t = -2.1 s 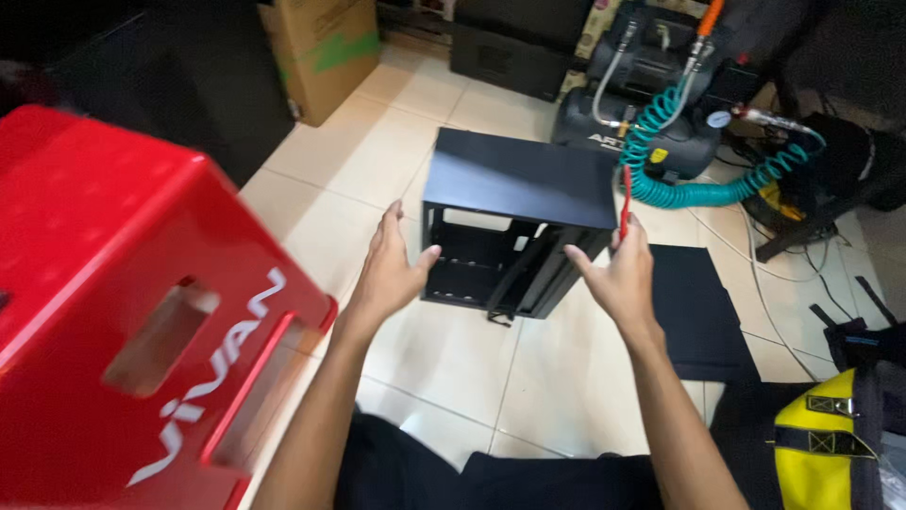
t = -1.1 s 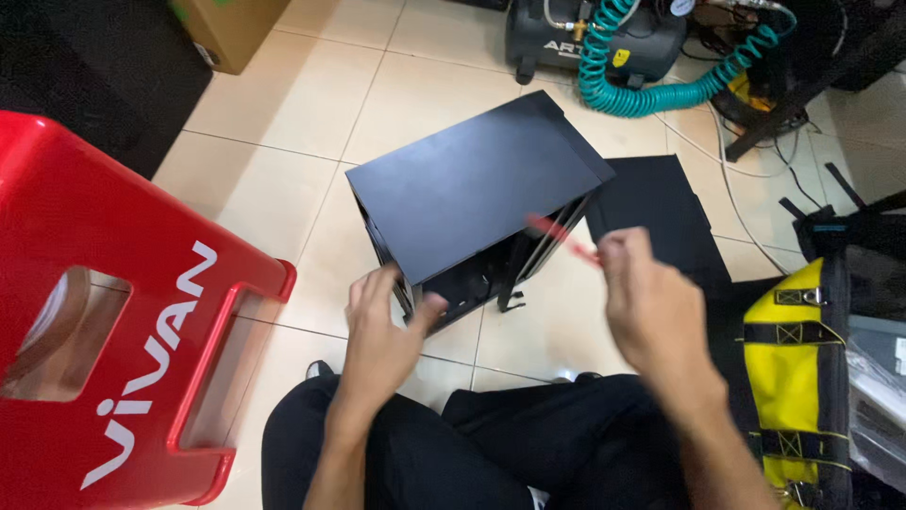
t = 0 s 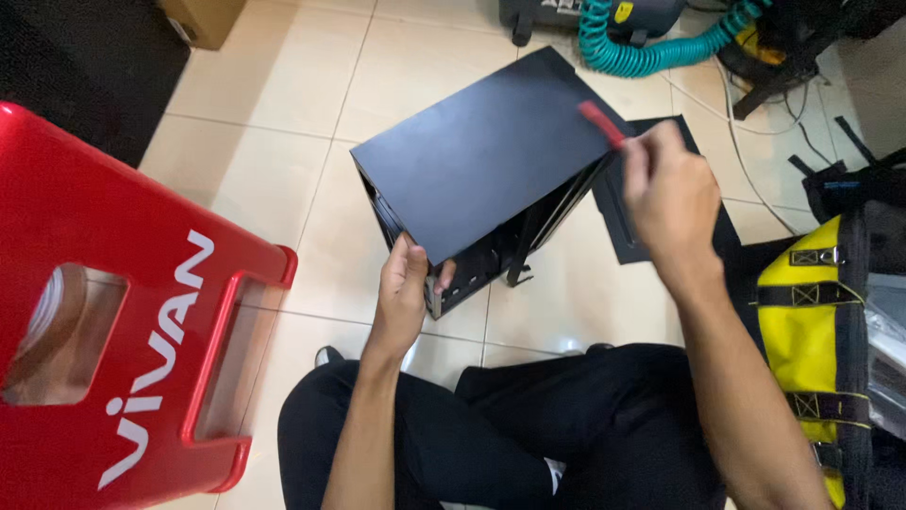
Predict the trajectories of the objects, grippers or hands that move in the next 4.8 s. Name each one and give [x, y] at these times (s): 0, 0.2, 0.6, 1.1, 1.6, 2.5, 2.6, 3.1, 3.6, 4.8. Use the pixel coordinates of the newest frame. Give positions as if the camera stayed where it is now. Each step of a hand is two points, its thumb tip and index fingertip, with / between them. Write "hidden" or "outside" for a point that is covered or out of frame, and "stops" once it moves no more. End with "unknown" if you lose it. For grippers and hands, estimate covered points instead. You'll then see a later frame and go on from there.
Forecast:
red toothbrush: [616, 137] [479, 259] [498, 238] [635, 160] [516, 259] [589, 172] [627, 142] [522, 218] [480, 264] [487, 223]
left hand: [414, 249]/[446, 258] [418, 252]/[449, 259] [416, 249]/[451, 254] [418, 246]/[452, 260] [424, 248]/[458, 264] [445, 261]/[473, 273] stops
right hand: [610, 175]/[623, 176] [531, 258]/[533, 256] [540, 264]/[538, 260] [633, 191]/[637, 198] [576, 280]/[570, 268] [602, 203]/[610, 206] [622, 176]/[633, 181] [559, 233]/[559, 231] [529, 268]/[523, 260] [536, 237]/[537, 229]

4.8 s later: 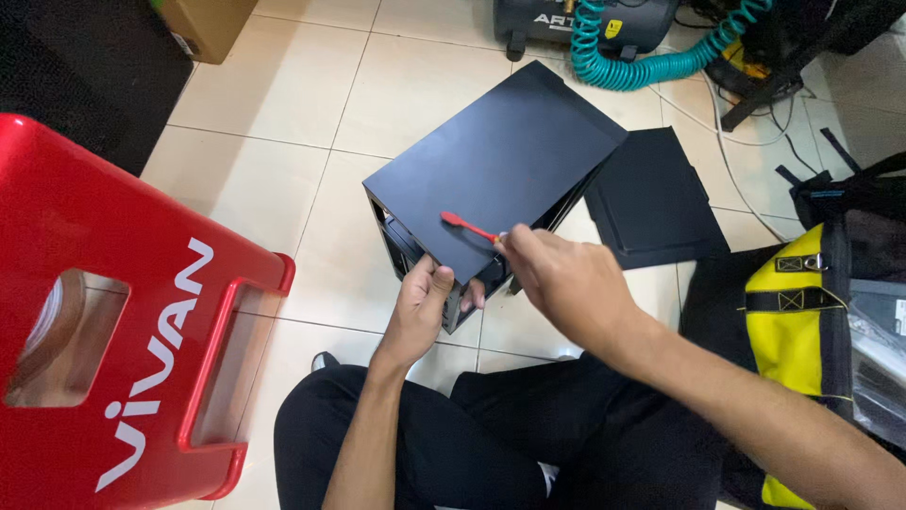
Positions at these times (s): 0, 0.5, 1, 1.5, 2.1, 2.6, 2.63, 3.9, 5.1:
red toothbrush: [484, 234] [533, 157] [570, 95] [538, 113] [500, 154] [571, 93] [558, 106] [434, 162] [444, 166]
right hand: [532, 248]/[533, 240] [551, 187]/[559, 185] [574, 121]/[574, 123] [547, 133]/[559, 133] [516, 169]/[529, 173] [567, 120]/[578, 122] [556, 134]/[565, 141] [445, 202]/[453, 199] [452, 187]/[460, 184]

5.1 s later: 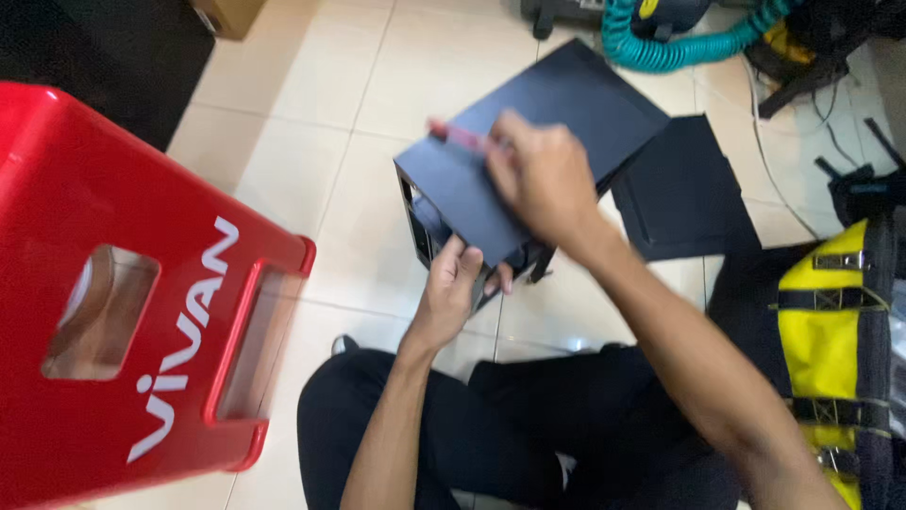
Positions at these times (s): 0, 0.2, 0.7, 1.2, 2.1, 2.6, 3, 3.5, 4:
red toothbrush: [474, 143] [491, 117] [534, 104] [514, 172] [551, 250] [535, 254] [541, 255] [546, 265] [538, 255]
left hand: [476, 252]/[506, 249] [477, 253]/[505, 250] [473, 247]/[502, 245] [483, 256]/[483, 239] [484, 260]/[489, 263] [477, 257]/[479, 256] [480, 257]/[484, 257] stops
right hand: [482, 166]/[489, 163] [501, 153]/[510, 154] [542, 139]/[554, 141] [540, 187]/[542, 186] [575, 259]/[576, 272] [562, 264]/[560, 278] [563, 266]/[562, 280] [571, 279]/[567, 293] [567, 266]/[561, 281]

